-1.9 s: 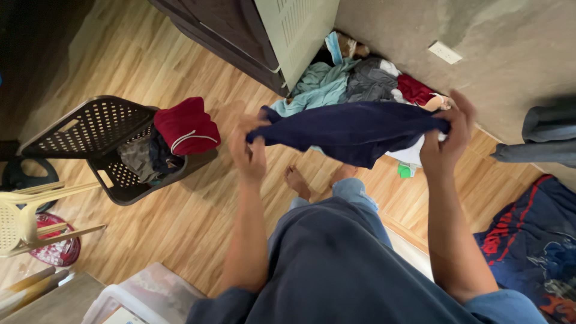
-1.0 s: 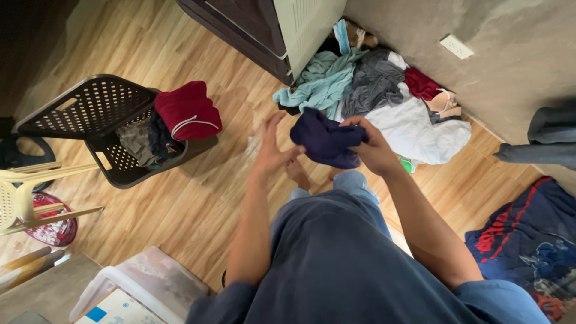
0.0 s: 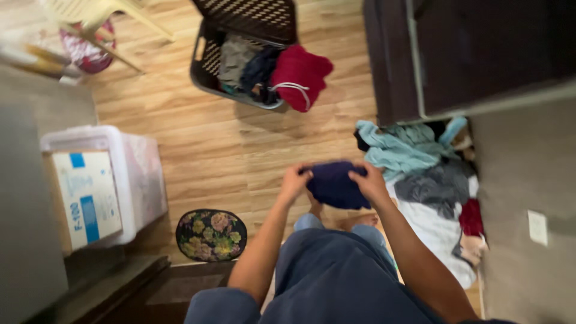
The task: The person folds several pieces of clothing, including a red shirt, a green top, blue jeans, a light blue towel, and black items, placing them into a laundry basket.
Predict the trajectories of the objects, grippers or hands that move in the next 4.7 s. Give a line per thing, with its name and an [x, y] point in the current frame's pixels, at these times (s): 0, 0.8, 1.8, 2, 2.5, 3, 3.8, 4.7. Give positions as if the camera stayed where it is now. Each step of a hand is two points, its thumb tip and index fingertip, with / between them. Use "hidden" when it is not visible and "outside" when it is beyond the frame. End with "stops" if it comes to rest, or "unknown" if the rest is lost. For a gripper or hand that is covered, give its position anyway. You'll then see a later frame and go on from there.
navy blue garment: [336, 184] [267, 70] stops
dark red shorts: [471, 218] [471, 218] [471, 218] [471, 218] [447, 211] [462, 232] [452, 215] [463, 218]
beige bra: [472, 248] [472, 248] [472, 248] [472, 248] [472, 248] [527, 262] outside outside
left hand: [312, 175]/[313, 165] [288, 128]/[280, 117] [418, 260]/[416, 254] [438, 260]/[437, 255] [429, 242]/[429, 237] [489, 262]/[513, 236] [453, 236]/[467, 216] [473, 226]/[481, 211]
right hand: [349, 174]/[355, 164] [312, 148]/[329, 138] [451, 263]/[452, 265] [463, 250]/[469, 250] [463, 230]/[462, 227] [492, 267]/[498, 265] [513, 281]/[525, 282] [530, 317]/[530, 308]

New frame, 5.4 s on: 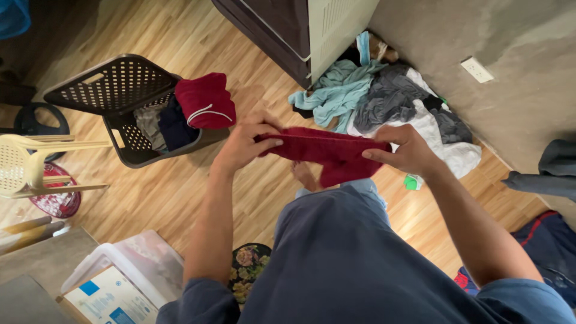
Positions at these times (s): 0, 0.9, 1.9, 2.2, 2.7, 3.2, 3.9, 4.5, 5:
dark red shorts: [328, 153] [399, 154] [330, 142] [336, 153] [351, 172] [319, 138] [322, 150] [307, 142] [327, 178]
left hand: [281, 143]/[281, 136] [382, 181]/[386, 166] [311, 148]/[304, 158] [347, 189]/[346, 167] [332, 175]/[336, 161] [309, 147]/[297, 126] [298, 150]/[291, 134] [291, 155]/[267, 138] [310, 189]/[308, 181]
right hand: [369, 158]/[366, 148] [382, 174]/[383, 171] [366, 153]/[368, 156] [344, 164]/[350, 153] [356, 182]/[347, 160] [332, 172]/[343, 164] [345, 150]/[340, 138] [316, 162]/[322, 140] [315, 174]/[327, 129]

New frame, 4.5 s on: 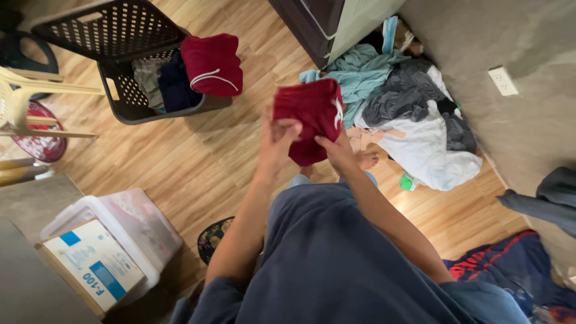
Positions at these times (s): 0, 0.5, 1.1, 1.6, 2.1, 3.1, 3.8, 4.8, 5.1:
dark red shorts: [309, 117] [313, 159] [138, 131] [147, 95] stops
white and gray clothes bundle: [421, 135] [421, 135] [421, 135] [421, 135] [421, 135] [412, 151] [464, 104] [361, 114] [307, 114]
left hand: [296, 127]/[271, 105] [307, 166]/[306, 158] [95, 144]/[91, 139] [241, 172]/[243, 171] [321, 171]/[317, 164] [338, 173]/[335, 171] [409, 140]/[409, 105] [335, 172]/[345, 139] [268, 143]/[264, 119]
right hand: [318, 139]/[328, 117] [316, 151]/[337, 105] [129, 121]/[129, 98] [287, 167]/[289, 160] [358, 185]/[364, 182] [407, 152]/[404, 153] [439, 151]/[454, 126] [370, 145]/[382, 126] [272, 142]/[293, 128]

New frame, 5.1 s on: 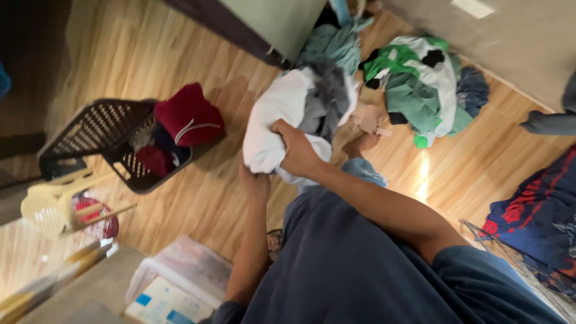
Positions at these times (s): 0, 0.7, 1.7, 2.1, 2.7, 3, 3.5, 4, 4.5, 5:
white and gray clothes bundle: [292, 117] [255, 179] stops
sage green shorts: [414, 101] [414, 101] [414, 101] [422, 99] [445, 94] [357, 103] [300, 131] [301, 124] [325, 87] [368, 104]
left hand: [265, 156]/[251, 137] [328, 163]/[326, 156] [380, 140]/[379, 133] [389, 127]/[390, 117] [375, 115]/[364, 103] [353, 138]/[358, 105] [263, 128]/[259, 117] [228, 125]/[228, 112] [333, 124]/[320, 81] [368, 115]/[362, 78]
right hand: [263, 153]/[274, 133] [346, 151]/[347, 149] [389, 133]/[392, 129] [383, 116]/[381, 113] [459, 119]/[462, 108] [380, 132]/[387, 120] [359, 122]/[361, 104] [383, 93]/[389, 81] [339, 118]/[356, 55] [377, 123]/[368, 88]

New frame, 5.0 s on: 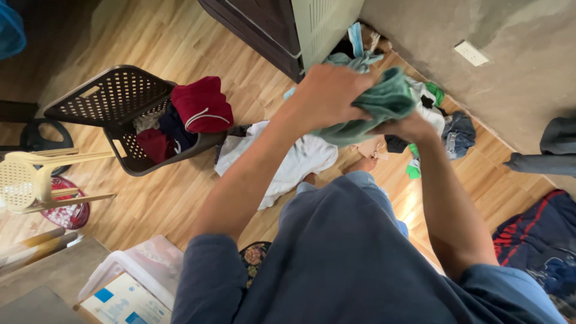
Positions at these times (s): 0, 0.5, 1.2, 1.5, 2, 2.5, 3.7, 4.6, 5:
sage green shorts: [373, 106] [335, 98] [319, 120] [313, 98] [345, 117] [364, 118] [97, 159] [140, 128] [140, 128]
left hand: [371, 117]/[374, 80] [287, 117]/[310, 131] [289, 122]/[277, 115] [282, 121]/[262, 108] [328, 116]/[324, 104] [363, 119]/[368, 115] [89, 200]/[76, 213] [320, 165]/[316, 158] [382, 180]/[380, 176]
right hand: [375, 133]/[374, 98] [359, 115]/[353, 112] [359, 131]/[368, 105] [362, 122]/[366, 111] [347, 86]/[353, 66] [348, 132]/[337, 130] [176, 142]/[177, 123] [370, 175]/[374, 173] [422, 166]/[423, 167]

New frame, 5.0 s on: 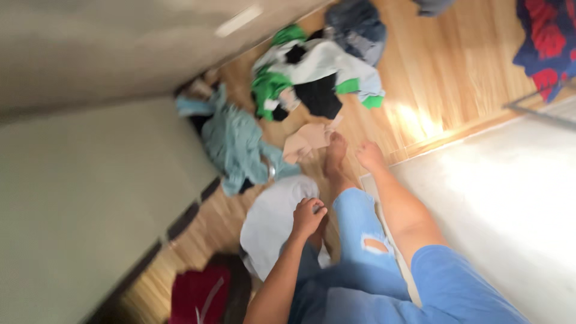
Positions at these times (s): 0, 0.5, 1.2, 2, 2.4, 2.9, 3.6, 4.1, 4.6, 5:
blue denim jeans: [356, 29] [356, 29] [341, 103] [244, 222] [177, 225] [198, 276] [189, 293] [195, 316] [227, 311] [199, 236]
white garment with green cuffs: [337, 65] [336, 93] [373, 131] hidden hidden hidden outside stops
left hand: [325, 210]/[321, 206] [352, 180]/[349, 179] [337, 154]/[335, 148] [199, 296]/[194, 262] outside/[125, 321] outside outside outside outside outside
right hand: [353, 147]/[356, 145] [368, 96]/[389, 91] [351, 138]/[343, 135] [241, 318]/[249, 301] outside/[137, 316] outside [195, 321]/[191, 312] [207, 295]/[187, 301] [205, 282]/[202, 278] [170, 278]/[176, 263]

